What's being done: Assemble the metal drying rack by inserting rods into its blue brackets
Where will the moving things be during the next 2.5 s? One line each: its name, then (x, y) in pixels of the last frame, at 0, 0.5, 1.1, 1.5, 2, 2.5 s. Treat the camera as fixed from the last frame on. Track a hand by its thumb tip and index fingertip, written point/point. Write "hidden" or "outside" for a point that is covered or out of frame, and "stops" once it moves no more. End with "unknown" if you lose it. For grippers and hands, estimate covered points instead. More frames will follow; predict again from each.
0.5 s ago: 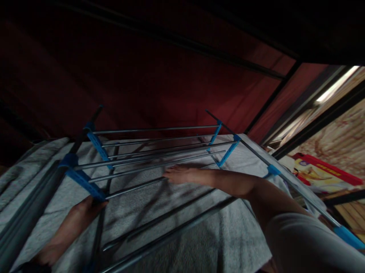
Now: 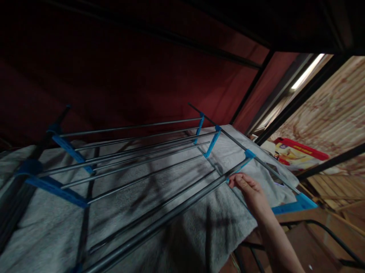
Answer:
metal drying rack with blue brackets: (154, 171) (154, 171) (165, 161) (163, 164) (166, 164) (166, 164)
thin metal rod: (160, 206) (169, 203) (178, 200) (178, 189) (185, 163) (152, 185)
right hand: (235, 176)/(226, 181) (229, 177)/(228, 177) (244, 153)/(245, 156) (245, 152)/(246, 154) (248, 163)/(240, 158) (242, 175)/(241, 174)

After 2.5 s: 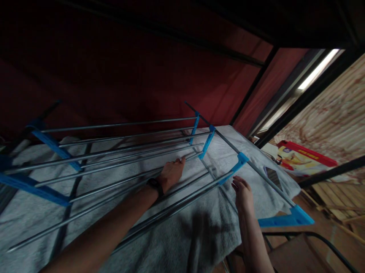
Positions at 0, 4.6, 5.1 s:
thin metal rod: (140, 186) (152, 172) (151, 170)
left hand: (178, 167)/(184, 161) outside unknown
right hand: (236, 180)/(235, 179) (111, 195)/(101, 197) (91, 194)/(81, 194)

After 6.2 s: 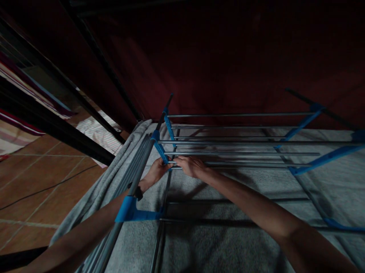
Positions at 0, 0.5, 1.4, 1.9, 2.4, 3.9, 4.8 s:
metal drying rack with blue brackets: (228, 158) (227, 158) (230, 158) (229, 153) (230, 151) (232, 153) (230, 150)
thin metal rod: (237, 154) (237, 154) (237, 154) (224, 151) (220, 148) (218, 151) (216, 148)
right hand: (178, 165)/(174, 165) (178, 165)/(176, 166) (264, 172)/(257, 173) (332, 156)/(325, 148) (321, 156)/(319, 156) (319, 155)/(321, 150) (318, 156)/(317, 153)

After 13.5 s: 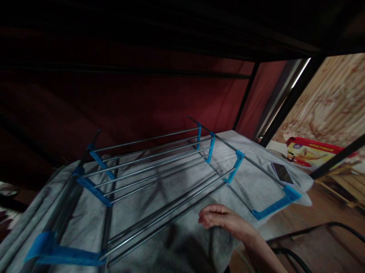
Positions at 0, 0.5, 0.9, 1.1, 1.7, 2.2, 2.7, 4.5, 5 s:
metal drying rack with blue brackets: (165, 171) (165, 171) (165, 171) (169, 167) (172, 159) (171, 159) (172, 158) (161, 168) (162, 167)
right hand: (207, 214)/(201, 215) (214, 188)/(209, 184) (210, 178)/(207, 168) (210, 172)/(208, 164) (211, 165)/(210, 162) (212, 165)/(210, 163) (213, 166)/(210, 163) (208, 167)/(207, 168) (208, 169)/(207, 169)

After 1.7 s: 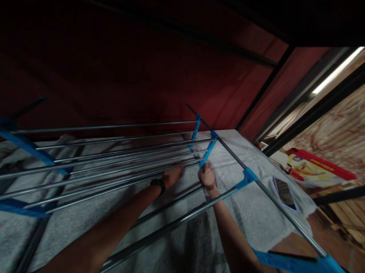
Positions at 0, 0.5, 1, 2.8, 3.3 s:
metal drying rack with blue brackets: (148, 163) (147, 163) (149, 162) (126, 177) (128, 174)
thin metal rod: (140, 176) (140, 175) (140, 176) (130, 181) (130, 181)
left hand: (181, 172)/(186, 168) (183, 172)/(186, 170) (183, 172)/(186, 171) (163, 182)/(161, 179) (167, 180)/(166, 179)
right hand: (204, 170)/(203, 166) (205, 170)/(202, 167) (206, 172)/(202, 167) (199, 173)/(198, 172) (199, 174)/(198, 174)

